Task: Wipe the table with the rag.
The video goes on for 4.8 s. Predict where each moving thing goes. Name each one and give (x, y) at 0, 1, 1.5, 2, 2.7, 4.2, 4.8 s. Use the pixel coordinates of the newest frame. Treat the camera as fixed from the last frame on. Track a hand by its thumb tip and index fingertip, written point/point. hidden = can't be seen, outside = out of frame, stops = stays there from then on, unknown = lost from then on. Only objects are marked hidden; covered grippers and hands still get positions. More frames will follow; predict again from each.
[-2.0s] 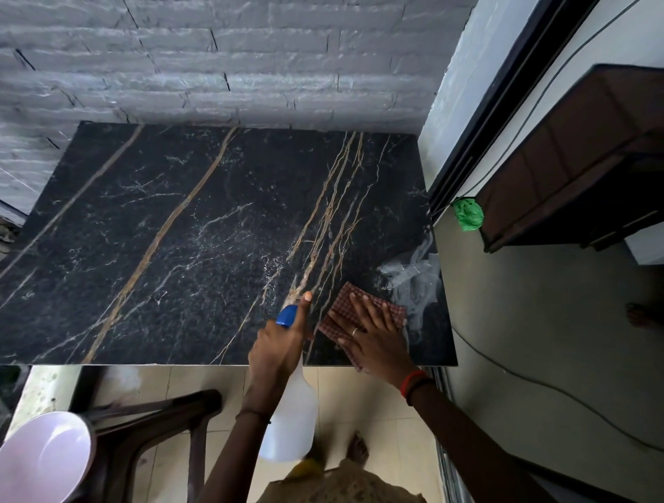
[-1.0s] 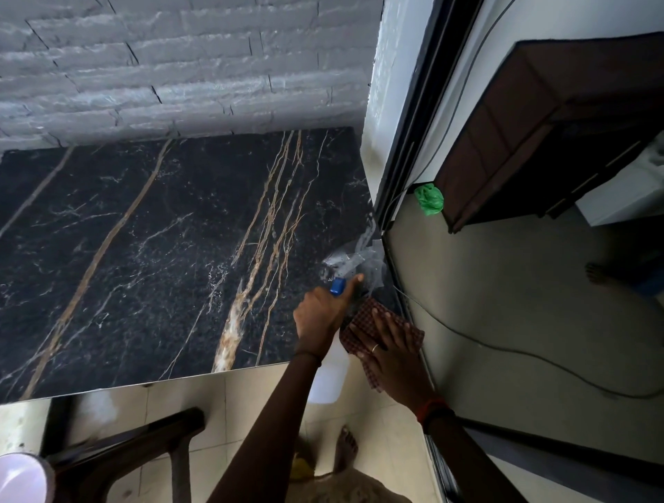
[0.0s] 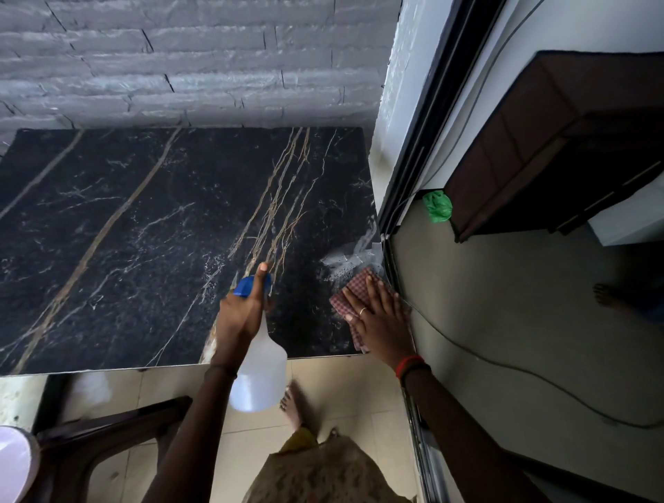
white spray bottle with blue nozzle: (257, 358) (274, 309) (319, 288) (308, 289) (240, 274) (218, 238) (219, 207)
red checkered rag: (363, 302) (336, 291) (364, 322) (367, 317) (321, 258) (364, 221) (299, 204)
left hand: (264, 268)/(271, 294) (295, 226)/(295, 256) (364, 212)/(343, 245) (335, 208)/(328, 233) (246, 195)/(254, 217) (215, 161)/(230, 183) (208, 138)/(222, 155)
right hand: (353, 316)/(351, 289) (320, 306)/(313, 282) (341, 338)/(337, 310) (344, 331)/(341, 304) (304, 275)/(299, 249) (353, 233)/(352, 210) (286, 219)/(279, 200)

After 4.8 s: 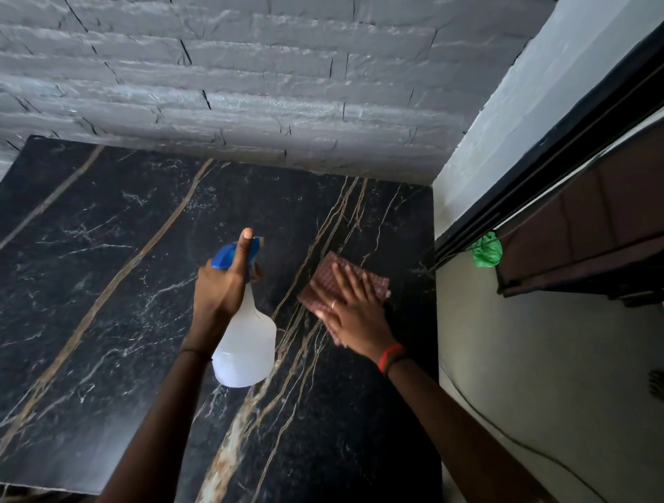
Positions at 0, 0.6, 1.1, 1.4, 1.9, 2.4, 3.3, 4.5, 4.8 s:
white spray bottle with blue nozzle: (245, 332) (230, 321) (195, 335) (190, 343) (159, 355) (172, 371) outside outside outside
red checkered rag: (342, 291) (395, 198) (300, 278) (371, 244) (282, 200) (330, 331) (288, 442) (231, 326) (124, 378)
left hand: (243, 232)/(258, 254) (217, 224)/(233, 241) (171, 233)/(199, 249) (163, 242)/(192, 254) (122, 256)/(154, 270) (131, 270)/(164, 275) outside/(43, 408) outside outside
right hand: (324, 310)/(318, 280) (372, 202)/(377, 180) (287, 300)/(280, 272) (350, 257)/(350, 229) (257, 224)/(255, 198) (315, 353)/(304, 324) (267, 462)/(260, 421) (198, 340)/(200, 307) (96, 417)/(93, 379)

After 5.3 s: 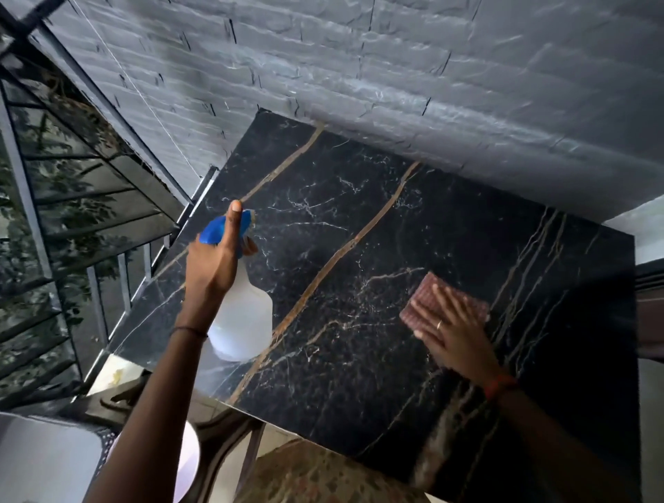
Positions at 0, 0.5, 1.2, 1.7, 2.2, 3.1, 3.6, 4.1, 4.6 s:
white spray bottle with blue nozzle: (241, 306) (244, 276) (207, 277) (183, 285) (157, 314) (136, 324) (98, 362) (38, 450) outside
red checkered rag: (443, 310) (356, 253) (382, 175) (388, 185) (297, 183) (247, 193) (280, 208) (213, 348) (208, 319)
left hand: (232, 200)/(255, 226) (231, 176)/(251, 199) (187, 176)/(213, 207) (152, 189)/(185, 218) (115, 219)/(155, 244) (84, 236)/(135, 261) (38, 268)/(101, 297) outside/(41, 366) outside
right hand: (418, 321)/(416, 292) (338, 270)/(332, 244) (355, 183)/(358, 162) (367, 194)/(367, 175) (285, 201)/(275, 181) (237, 210)/(226, 190) (259, 225)/(253, 202) (204, 376)/(188, 349) (198, 346)/(185, 322)

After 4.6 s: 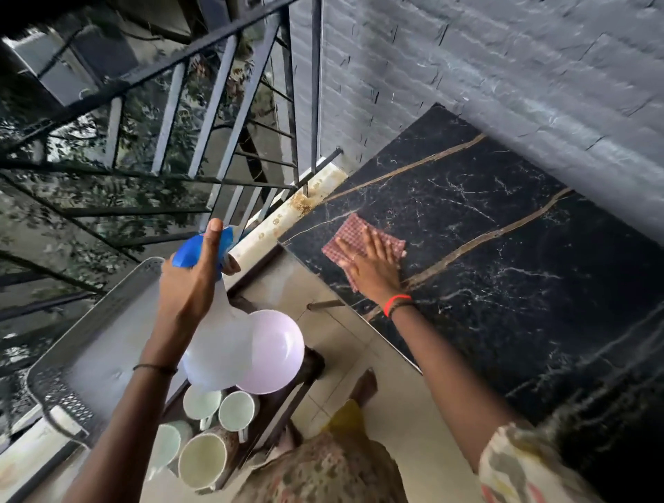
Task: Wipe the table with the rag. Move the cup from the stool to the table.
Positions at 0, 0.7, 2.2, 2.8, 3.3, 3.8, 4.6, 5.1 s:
white spray bottle with blue nozzle: (218, 332) (214, 400) outside (142, 445) (61, 402) (91, 386) (99, 386) (94, 392)
red checkered rag: (362, 248) (422, 315) (496, 418) (330, 350) (161, 325) (159, 338) (163, 339) (166, 339)
left hand: (207, 222)/(234, 259) (208, 284)/(242, 324) (279, 453)/(295, 458) (64, 408)/(97, 412) (12, 372)/(17, 396) (54, 363)/(61, 372) (88, 368)/(58, 379) (93, 451)/(71, 459)
right hand: (346, 266)/(342, 243) (403, 321)/(403, 295) (478, 414)/(489, 407) (315, 342)/(310, 333) (156, 335)/(154, 324) (163, 338)/(151, 337) (178, 316)/(180, 302) (216, 376)/(209, 356)

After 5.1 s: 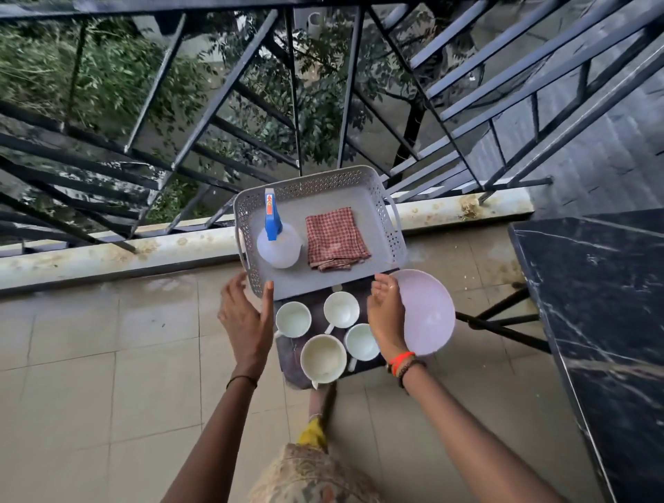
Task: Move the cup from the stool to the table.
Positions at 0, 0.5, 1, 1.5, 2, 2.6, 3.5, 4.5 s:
small pale green cup: (293, 319) (293, 319) (292, 321) (297, 340) (502, 399) outside outside outside
large cream mug with red pattern: (323, 359) (323, 359) (319, 359) (344, 394) (548, 486) outside outside outside
left hand: (268, 284)/(247, 277) (306, 342)/(281, 313) (313, 335)/(289, 312) (321, 365)/(299, 328) (548, 464)/(499, 370) outside outside outside
right hand: (374, 301)/(376, 280) (320, 394)/(320, 330) (324, 377)/(319, 329) (342, 426)/(358, 361) outside/(589, 461) outside outside outside

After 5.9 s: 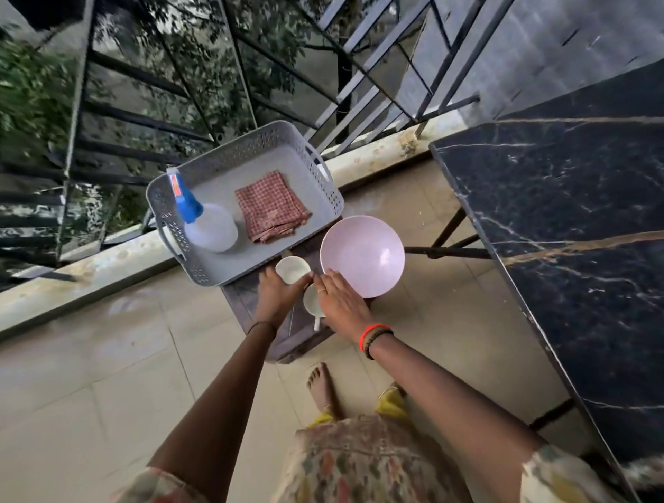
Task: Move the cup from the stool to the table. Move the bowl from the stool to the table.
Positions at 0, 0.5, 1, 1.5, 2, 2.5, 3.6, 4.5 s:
small white cup: (293, 272) (290, 273) (322, 266) (543, 255) outside outside outside outside
small white cup: (315, 301) (315, 310) (417, 331) outside outside outside outside hidden
left hand: (312, 275)/(279, 271) (315, 275)/(281, 268) (353, 283)/(319, 254) (596, 294)/(549, 236) outside outside outside/(662, 211) (331, 262)/(330, 275)
right hand: (324, 309)/(318, 270) (327, 326)/(319, 288) (395, 340)/(417, 292) (632, 391)/outside outside outside outside (398, 261)/(398, 251)

